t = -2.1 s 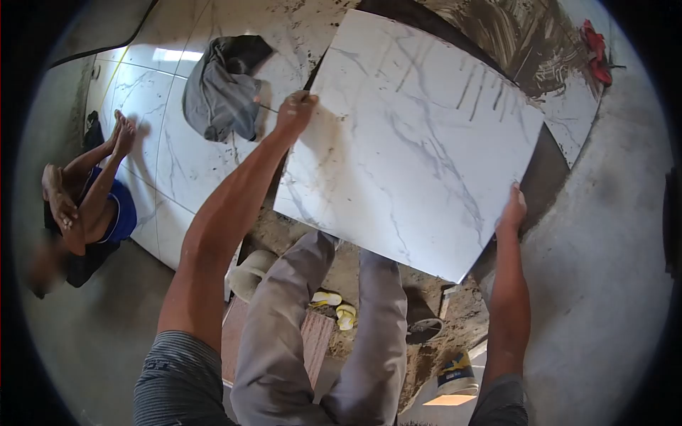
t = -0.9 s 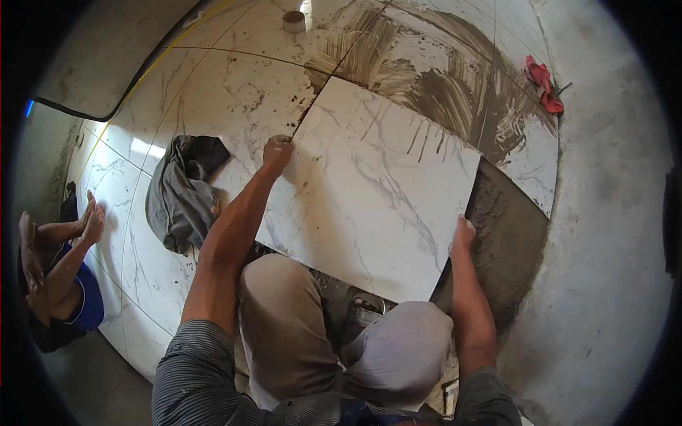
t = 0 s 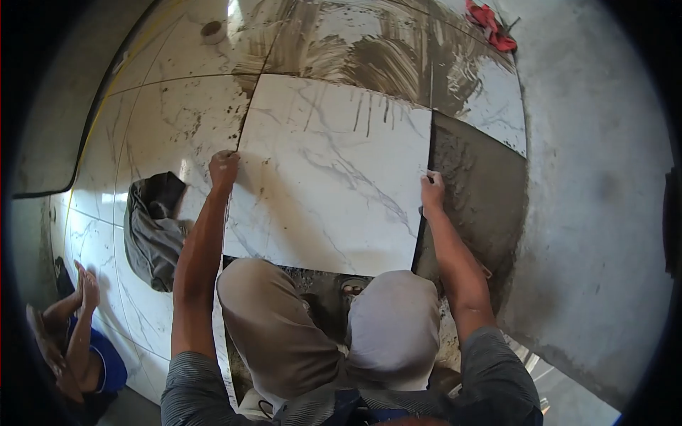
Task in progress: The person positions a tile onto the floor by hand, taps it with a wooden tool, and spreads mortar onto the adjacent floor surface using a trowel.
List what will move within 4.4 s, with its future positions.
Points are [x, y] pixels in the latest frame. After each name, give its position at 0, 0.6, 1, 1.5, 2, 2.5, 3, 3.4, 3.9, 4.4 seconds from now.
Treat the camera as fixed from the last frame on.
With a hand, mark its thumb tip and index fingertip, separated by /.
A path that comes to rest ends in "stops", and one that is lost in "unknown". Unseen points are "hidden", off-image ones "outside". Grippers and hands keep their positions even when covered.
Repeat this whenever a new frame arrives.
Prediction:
left hand: [238, 152]/[237, 153] [237, 157]/[234, 157] [223, 153]/[225, 155] [203, 223]/[193, 208] [204, 226]/[192, 208] [215, 235]/[196, 204] [222, 235]/[196, 202] [212, 222]/[196, 200] [247, 189]/[237, 168] [247, 186]/[239, 166]
right hand: [423, 175]/[426, 170] [420, 175]/[422, 170] [423, 175]/[425, 172] [320, 170]/[303, 135] [274, 201]/[253, 157] [271, 199]/[253, 155] [274, 199]/[253, 155] [274, 200]/[249, 158] [306, 165]/[295, 132] [322, 125]/[338, 93]

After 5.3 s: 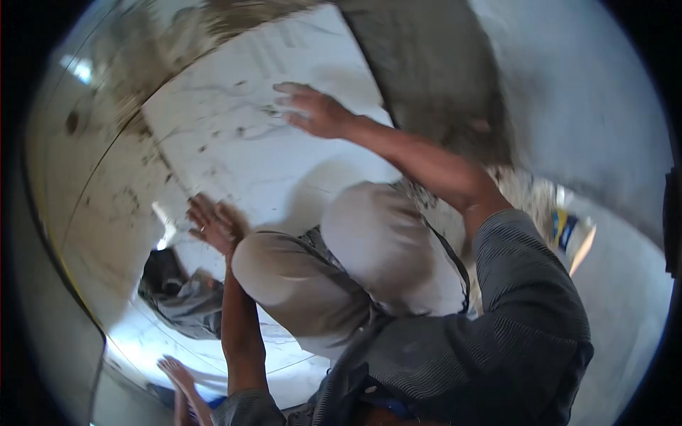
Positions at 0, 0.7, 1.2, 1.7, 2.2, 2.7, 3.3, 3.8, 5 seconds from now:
wooden-handled hammer: hidden [513, 207] [511, 204] [506, 207] [495, 209] [508, 190] [442, 46] [185, 112] [124, 136]
left hand: [220, 201]/[198, 194] [229, 204]/[202, 195] [210, 213]/[194, 192] [237, 184]/[189, 156] [226, 192]/[191, 151] [217, 189]/[184, 164] [189, 176]/[151, 181] unknown
right hand: [292, 114]/[283, 94] [449, 257]/[450, 252] [493, 197]/[496, 195] [487, 196]/[490, 194] [474, 202]/[485, 187] [529, 183]/[526, 177] [523, 57]/[494, 25] [173, 90]/[181, 54] [94, 111]/[101, 105]

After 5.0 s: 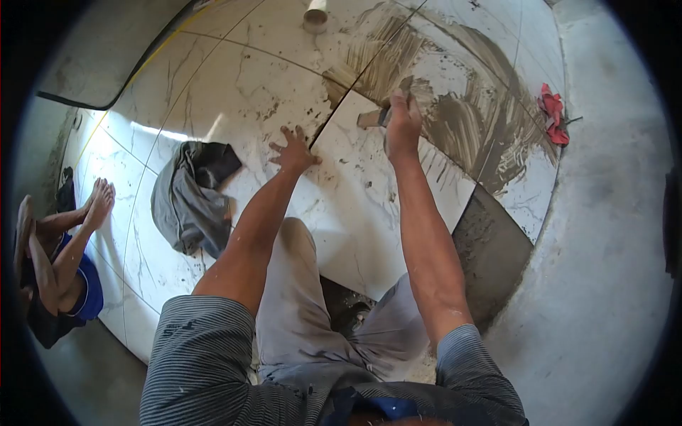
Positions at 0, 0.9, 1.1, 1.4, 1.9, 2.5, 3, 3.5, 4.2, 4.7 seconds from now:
wooden-handled hammer: [382, 117] [367, 130] [378, 134] [378, 138] [430, 143] [379, 113] [369, 116] [368, 117] [389, 104] [382, 96]
right hand: [400, 88]/[394, 84] [395, 105]/[383, 104] [407, 107]/[394, 107] [390, 110]/[388, 106] [457, 121]/[448, 122] [399, 85]/[393, 91] [385, 85]/[383, 89] [383, 77]/[378, 83] [415, 78]/[400, 89] [400, 67]/[388, 78]

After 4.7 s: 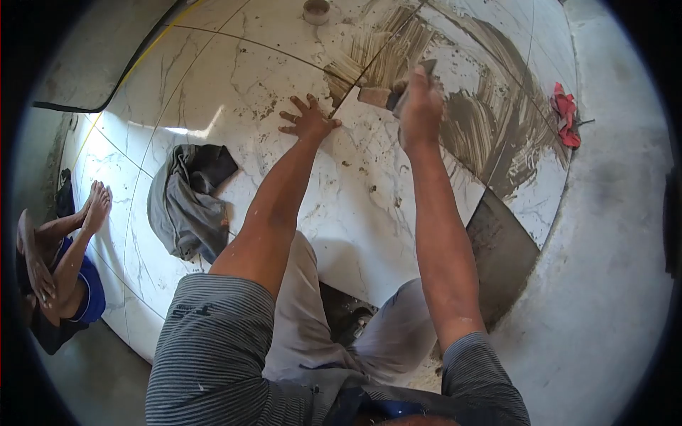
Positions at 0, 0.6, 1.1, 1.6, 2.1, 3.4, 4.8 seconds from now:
wooden-handled hammer: [390, 98] [398, 115] [427, 134] [445, 140] [442, 136] [388, 107] [366, 154]
right hand: [411, 66]/[396, 78] [424, 76]/[411, 90] [467, 105]/[446, 114] [488, 117]/[464, 121] [480, 108]/[461, 116] [414, 65]/[399, 79] [400, 103]/[386, 116]

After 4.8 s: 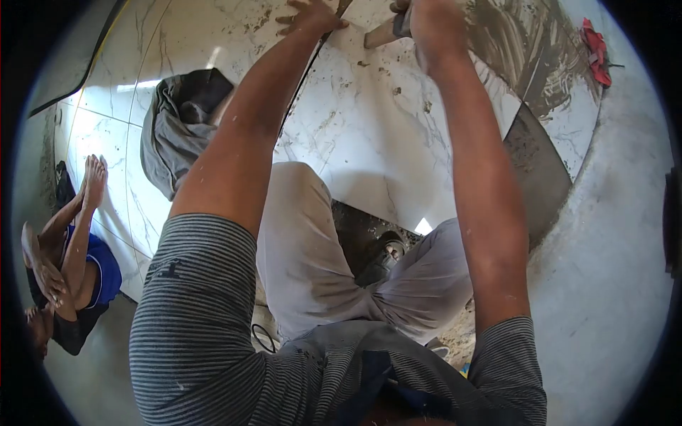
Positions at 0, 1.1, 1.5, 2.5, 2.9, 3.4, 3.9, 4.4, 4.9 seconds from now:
wooden-handled hammer: [393, 29] [345, 80] [338, 100] [316, 125] [305, 162] [292, 147] [328, 158] [330, 160] [328, 168]
right hand: outside [335, 76]/[335, 73] [326, 106]/[336, 81] [302, 141]/[327, 90] [302, 136]/[310, 106] [294, 114]/[301, 103] [358, 124]/[344, 101] [341, 127]/[339, 109] [324, 132]/[332, 113]

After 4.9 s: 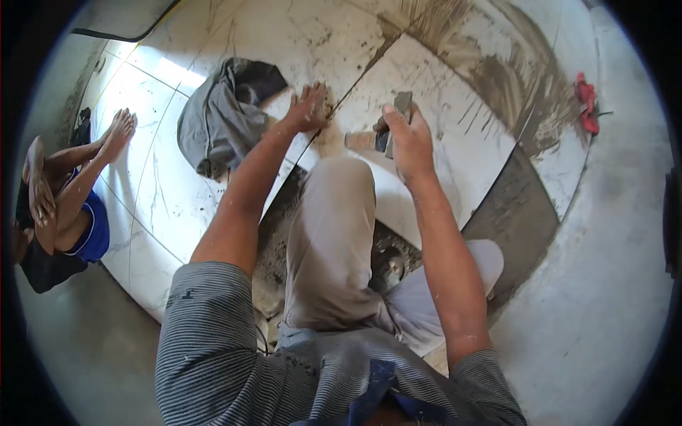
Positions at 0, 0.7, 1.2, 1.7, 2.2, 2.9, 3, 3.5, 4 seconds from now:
wooden-handled hammer: [379, 138] [441, 140] [439, 138] [429, 82] [430, 56] [520, 130] [510, 140] [502, 116] [463, 58]
left hand: [326, 122]/[323, 82] [320, 123]/[321, 82] [336, 109]/[322, 74] [337, 109]/[323, 71] stops
right hand: [388, 106]/[387, 103] [478, 113]/[465, 116] [466, 107]/[456, 116] [458, 50]/[452, 56] [452, 25]/[444, 43] [549, 110]/[539, 114] [542, 120]/[534, 125] [529, 94]/[521, 100] [484, 27]/[480, 36]

